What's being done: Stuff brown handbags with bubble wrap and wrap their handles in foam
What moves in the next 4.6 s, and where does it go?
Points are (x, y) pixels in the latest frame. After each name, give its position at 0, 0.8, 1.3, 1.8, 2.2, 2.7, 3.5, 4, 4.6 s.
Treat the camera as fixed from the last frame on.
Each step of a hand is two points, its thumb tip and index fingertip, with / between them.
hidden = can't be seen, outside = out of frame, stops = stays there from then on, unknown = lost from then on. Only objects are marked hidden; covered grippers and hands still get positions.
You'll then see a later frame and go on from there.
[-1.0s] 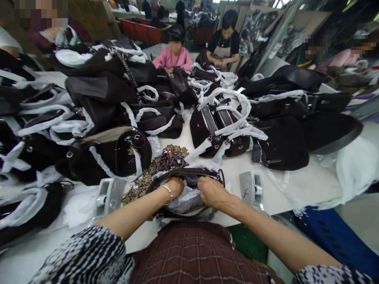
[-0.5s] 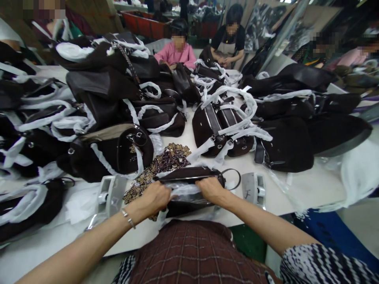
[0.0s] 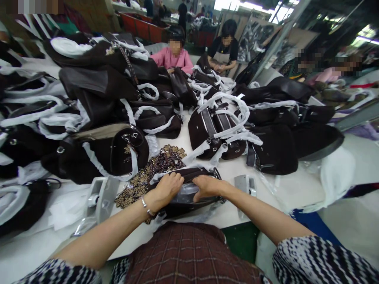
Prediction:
dark brown zippered handbag: (187, 195) (182, 195) (181, 201) (182, 202) (183, 203) (191, 211) (183, 208) (175, 218) (175, 208)
clear bubble wrap stuffing: (187, 190) (187, 195) (182, 197) (176, 198) (169, 200) stops
right hand: (196, 198)/(192, 186) (199, 178)/(195, 168) (216, 203)/(214, 197) (229, 178)/(228, 174) (219, 189)/(215, 175) (226, 187)/(229, 189) (218, 192)/(208, 186) (220, 191)/(217, 185) (211, 207)/(207, 190)

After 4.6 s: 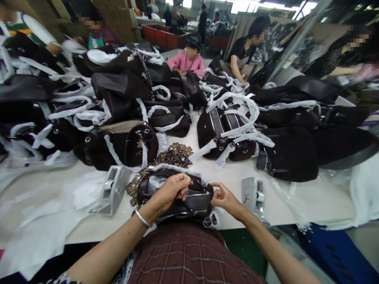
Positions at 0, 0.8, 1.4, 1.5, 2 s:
dark brown zippered handbag: (176, 197) (185, 183) (187, 180) stops
left hand: (193, 179)/(190, 185) (141, 175)/(138, 180) (171, 185)/(176, 190) (172, 186)/(179, 187) (165, 180)/(163, 182)
right hand: (212, 202)/(210, 186) (231, 177)/(231, 176) (182, 193)/(179, 188) (181, 191)/(179, 186) (210, 168)/(210, 165)

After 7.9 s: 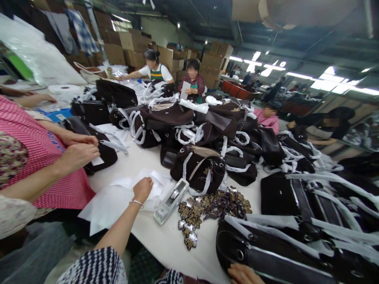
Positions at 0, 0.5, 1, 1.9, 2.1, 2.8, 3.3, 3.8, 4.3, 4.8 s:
dark brown zippered handbag: (284, 254) (284, 254) (284, 254) (308, 269) (314, 272) (293, 261) (291, 255) (291, 259) (288, 258) (285, 255)
small white foam sheet: hidden (145, 179) (150, 179) (229, 246) (224, 243) (226, 230) (224, 233) (219, 226) (224, 231) (210, 227)
left hand: (152, 181)/(151, 185) (150, 173)/(149, 177) (152, 174)/(151, 174) (235, 243)/(229, 245) (235, 239)/(230, 240) (225, 232)/(228, 234) (228, 225)/(223, 222) (225, 221)/(219, 220) (229, 226)/(223, 227) (212, 228)/(209, 230)

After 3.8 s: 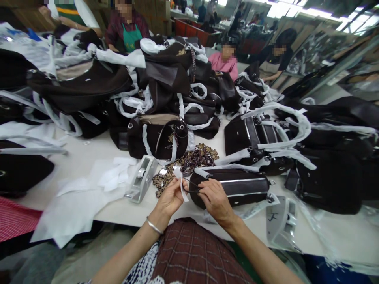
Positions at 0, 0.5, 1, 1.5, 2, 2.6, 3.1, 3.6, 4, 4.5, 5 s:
dark brown zippered handbag: (229, 187) (227, 187) (225, 187) (225, 182) (225, 180) (228, 180) (234, 181) (237, 181) (237, 182) (238, 183) (239, 185)
small white foam sheet: (181, 184) (182, 187) (174, 188) (173, 193) (176, 195) (184, 195) (191, 195) (198, 192) (199, 194) (199, 194) (197, 196)
left hand: (185, 178)/(181, 178) (185, 182)/(183, 184) (175, 188)/(173, 191) (172, 191)/(174, 194) (173, 193)/(176, 195) (186, 200)/(187, 191) (193, 199)/(195, 192) (202, 198)/(200, 187) (199, 197)/(196, 198) (197, 202)/(197, 194) (199, 199)/(199, 194)
right hand: (201, 193)/(199, 195) (195, 194)/(190, 190) (194, 193)/(191, 191) (189, 193)/(187, 190) (189, 194)/(186, 191) (189, 192)/(188, 193) (202, 198)/(199, 185) (201, 197)/(199, 190) (203, 203)/(202, 185) (202, 196)/(202, 191) (200, 195)/(202, 194)

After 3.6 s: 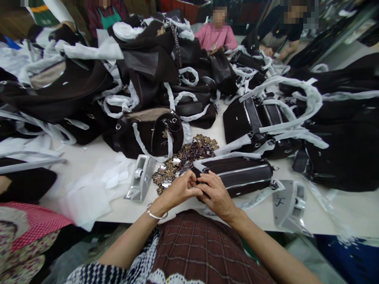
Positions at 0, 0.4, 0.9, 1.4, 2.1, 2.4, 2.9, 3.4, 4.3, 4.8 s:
dark brown zippered handbag: (232, 176) (231, 177) (232, 177) (232, 179) (232, 178) (232, 178) (233, 178) (235, 181) (230, 182) (229, 183)
small white foam sheet: (194, 188) (196, 190) (196, 191) (193, 193) (190, 191) (188, 189) (184, 194) (192, 191) (196, 190) (197, 189)
left hand: (199, 194)/(196, 183) (197, 193)/(194, 193) (194, 198)/(194, 191) (196, 195)/(195, 190) (191, 193)/(193, 190) (192, 192)/(193, 189) (193, 184)/(189, 188) (195, 191)/(191, 197) stops
right hand: (198, 193)/(195, 187) (200, 199)/(197, 182) (199, 192)/(198, 187) (196, 192)/(198, 191) (198, 187)/(197, 189) (198, 187)/(200, 190) (199, 193)/(195, 190) (223, 194)/(220, 186) (307, 222)/(302, 222) (310, 241)/(307, 245)

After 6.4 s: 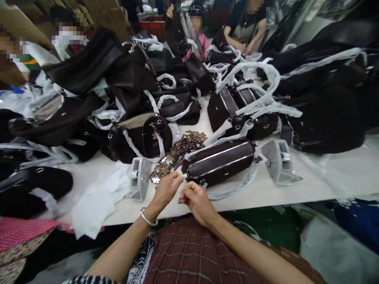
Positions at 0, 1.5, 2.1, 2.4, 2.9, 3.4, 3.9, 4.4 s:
dark brown zippered handbag: (220, 162) (218, 155) (215, 155) (213, 155) (212, 156) (209, 155) (214, 158) (212, 160)
small white foam sheet: (184, 177) (187, 174) (184, 173) (186, 174) (188, 174) (182, 169) (183, 169) (184, 173)
left hand: (182, 177)/(179, 184) (187, 171)/(185, 179) (186, 171)/(184, 179) (185, 173)/(185, 180) (184, 177)/(185, 182) (183, 170)/(184, 177) (183, 168)/(183, 175) (184, 174)/(186, 181)
right hand: (184, 188)/(185, 194) (186, 178)/(188, 178) (186, 175)/(186, 175) (186, 174)/(186, 176) (191, 169)/(180, 169) (187, 167)/(186, 168) (186, 187)/(183, 186) (185, 166)/(180, 171)

